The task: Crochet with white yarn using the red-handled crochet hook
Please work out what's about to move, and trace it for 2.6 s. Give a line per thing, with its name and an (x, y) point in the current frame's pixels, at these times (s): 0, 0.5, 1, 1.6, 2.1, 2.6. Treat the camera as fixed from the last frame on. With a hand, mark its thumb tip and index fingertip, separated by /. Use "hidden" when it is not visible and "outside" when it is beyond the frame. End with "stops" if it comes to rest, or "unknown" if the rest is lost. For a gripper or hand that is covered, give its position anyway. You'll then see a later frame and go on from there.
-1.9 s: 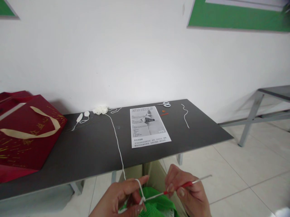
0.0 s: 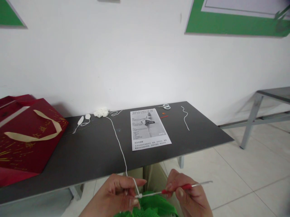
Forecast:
red-handled crochet hook: (176, 189) (164, 178) (166, 194) (161, 188) (168, 189) (169, 195)
white yarn with crochet stitches: (139, 195) (140, 188) (139, 177) (135, 183) (135, 194) (133, 209)
left hand: (142, 201)/(143, 183) (148, 189)/(147, 174) (142, 180)/(143, 176) (138, 195)/(135, 183) (137, 207)/(140, 195) outside/(134, 212)
right hand: (179, 189)/(170, 192) (165, 173)/(159, 176) (161, 191)/(155, 185) (162, 192)/(154, 186) (172, 192)/(164, 189) (173, 198)/(166, 198)

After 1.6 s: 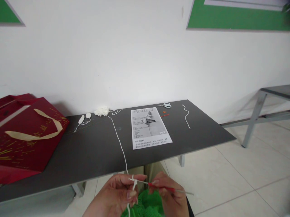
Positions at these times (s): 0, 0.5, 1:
red-handled crochet hook: (162, 187) (169, 189) (170, 195)
white yarn with crochet stitches: (135, 183) (135, 193) (133, 209)
left hand: (138, 195)/(135, 183) (137, 207)/(140, 195) outside/(134, 212)
right hand: (163, 192)/(154, 186) (173, 192)/(165, 189) (174, 198)/(166, 198)

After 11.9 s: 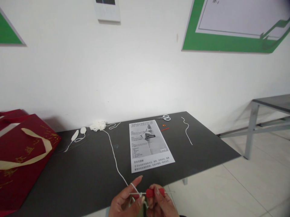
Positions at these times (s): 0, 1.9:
red-handled crochet hook: (154, 193) (159, 203)
left hand: (141, 194)/(139, 178) (145, 202)/(143, 182)
right hand: (155, 186)/(150, 187) (163, 202)/(156, 200)

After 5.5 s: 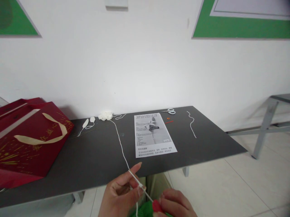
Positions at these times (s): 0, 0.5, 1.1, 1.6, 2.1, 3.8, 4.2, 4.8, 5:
red-handled crochet hook: hidden hidden (183, 204) (171, 184) (167, 182) (163, 187) (154, 200) (171, 197) (173, 197)
white yarn with crochet stitches: (141, 186) (137, 179) (140, 193) (143, 205) (145, 189) (142, 183) (141, 186) (139, 192) (139, 194)
left hand: (144, 183)/(138, 165) (141, 178)/(137, 187) (142, 193)/(138, 197) (145, 201)/(149, 194) (151, 188)/(145, 172) (145, 181)/(139, 166) (145, 190)/(143, 168) (145, 198)/(143, 172) (145, 198)/(144, 172)

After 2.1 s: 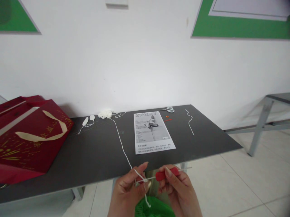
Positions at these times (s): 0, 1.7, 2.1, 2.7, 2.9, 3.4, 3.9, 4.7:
red-handled crochet hook: (166, 174) (162, 179) (153, 190) (169, 187) (171, 187) (174, 190) (177, 197) hidden
white yarn with crochet stitches: (145, 180) (142, 176) (141, 178) (140, 183) (140, 185) (138, 189) (138, 197) (137, 204)
left hand: (151, 179)/(145, 165) (145, 174)/(139, 160) (145, 181)/(143, 162) (145, 188)/(143, 166) (145, 188)/(144, 166) (142, 194)/(141, 171) (142, 206)/(143, 178) outside/(147, 183)
right hand: (164, 168)/(160, 171) (159, 175)/(155, 175) (156, 204)/(153, 195) (169, 187)/(164, 183) (172, 187)/(167, 184) (175, 190)/(169, 187) (178, 203)/(171, 200) unknown

